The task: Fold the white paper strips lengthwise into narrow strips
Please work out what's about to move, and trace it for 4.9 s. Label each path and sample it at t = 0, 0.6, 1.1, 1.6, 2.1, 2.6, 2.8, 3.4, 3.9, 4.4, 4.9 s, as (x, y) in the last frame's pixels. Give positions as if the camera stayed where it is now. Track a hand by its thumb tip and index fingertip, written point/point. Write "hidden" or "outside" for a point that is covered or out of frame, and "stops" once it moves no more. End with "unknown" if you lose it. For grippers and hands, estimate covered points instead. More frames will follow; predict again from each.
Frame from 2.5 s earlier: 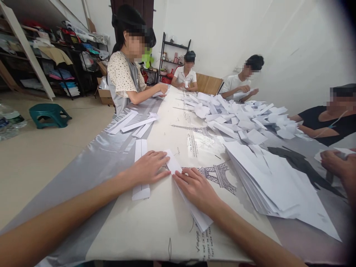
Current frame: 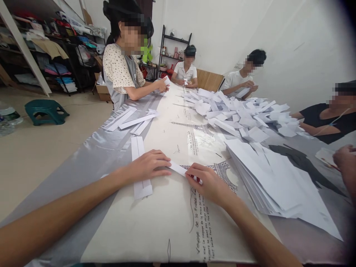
white paper strip: (184, 172) (184, 172) (185, 170) (185, 169) (185, 171) (182, 170) (182, 169) (181, 168) (180, 169) (180, 169) (176, 167)
left hand: (171, 173)/(172, 169) (168, 159)/(162, 161) (167, 158)/(166, 161) (164, 163)/(164, 163) unknown
right hand: (189, 175)/(187, 181) (193, 169)/(203, 179) (187, 173)/(175, 173) (182, 173)/(173, 173) (185, 174)/(173, 173) (182, 174)/(173, 173) (181, 175)/(172, 173) (175, 184)/(171, 172) (177, 182)/(172, 173) (174, 183)/(169, 169) (183, 178)/(173, 174)

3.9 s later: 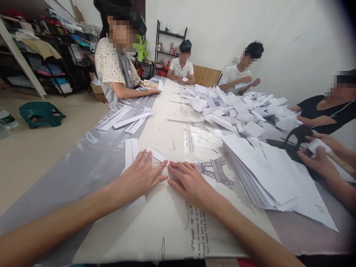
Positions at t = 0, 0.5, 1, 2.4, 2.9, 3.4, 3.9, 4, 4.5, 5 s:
left hand: (163, 179)/(166, 161) (163, 178)/(159, 156) (159, 171)/(154, 154) (165, 182)/(169, 168) (168, 182)/(173, 170) (167, 188)/(178, 172) (167, 188)/(177, 170) unknown
right hand: (171, 180)/(166, 172) (168, 182)/(164, 167) (178, 176)/(167, 172) (186, 181)/(178, 179) (185, 180)/(180, 183) (186, 182)/(182, 188) (189, 182)/(182, 178) (190, 182)/(186, 183) (193, 183)/(194, 193) (194, 192)/(187, 190)

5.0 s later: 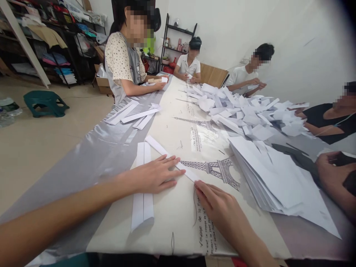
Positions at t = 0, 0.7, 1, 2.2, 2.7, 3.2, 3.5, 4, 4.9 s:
white paper strip: (181, 167) (180, 165) (177, 164) (175, 163) (174, 161) (177, 160) (178, 157) (181, 155) (182, 154)
left hand: (176, 183)/(185, 172) (177, 182)/(187, 173) (174, 181)/(185, 167) (170, 173)/(180, 158) (161, 155)/(166, 143) (160, 151)/(164, 149) (161, 152)/(165, 153) (161, 150)/(161, 153) (160, 142)/(157, 146)
right hand: (203, 190)/(195, 188) (191, 176)/(186, 178) (187, 175)/(184, 175) (184, 175)/(178, 172) (184, 174)/(178, 173) (188, 169)/(186, 172) (193, 165)/(191, 169) (202, 159)/(199, 163) (205, 158)/(206, 165)

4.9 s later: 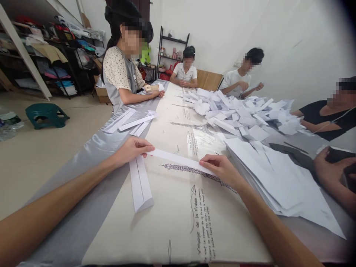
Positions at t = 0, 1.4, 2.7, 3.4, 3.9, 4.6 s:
white paper strip: (178, 159) (178, 161) (179, 153) (180, 163) (178, 150) (175, 159)
left hand: (156, 149)/(153, 152) (153, 157)/(152, 159) (154, 149)/(150, 153) (151, 169)/(157, 163) (156, 164)/(156, 159) (179, 176)/(174, 168)
right hand: (200, 162)/(202, 169) (200, 168)/(196, 163) (208, 155)/(208, 159) (211, 155)/(210, 157) (225, 143)/(211, 148) (182, 176)/(173, 176)

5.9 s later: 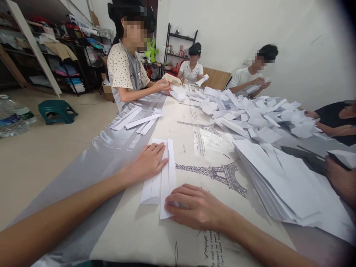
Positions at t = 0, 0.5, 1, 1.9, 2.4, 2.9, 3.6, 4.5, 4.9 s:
right hand: (172, 215)/(169, 213) (171, 204)/(166, 206) (169, 209)/(165, 210) (169, 197)/(166, 196) (165, 202)/(164, 197) (167, 200)/(164, 193) (174, 200)/(166, 203) (171, 196)/(169, 193) (171, 197)/(170, 192)

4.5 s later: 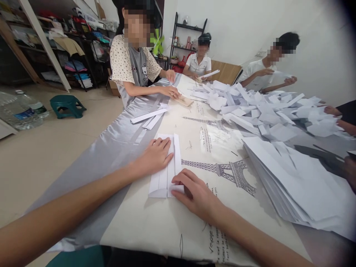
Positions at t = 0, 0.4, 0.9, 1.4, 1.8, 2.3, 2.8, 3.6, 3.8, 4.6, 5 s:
left hand: (173, 153)/(174, 142) (172, 152)/(174, 148) (173, 190)/(184, 161) (174, 193)/(184, 164) (174, 194)/(183, 164) (174, 195)/(184, 164) stops
right hand: (176, 190)/(174, 187) (177, 191)/(176, 186) (175, 191)/(178, 185) (178, 191)/(180, 186) (183, 193)/(182, 185) (186, 194)/(184, 185) (189, 194)/(183, 197) (191, 206)/(184, 206) (191, 205)/(184, 209) (193, 205)/(184, 207) (189, 205)/(187, 210)

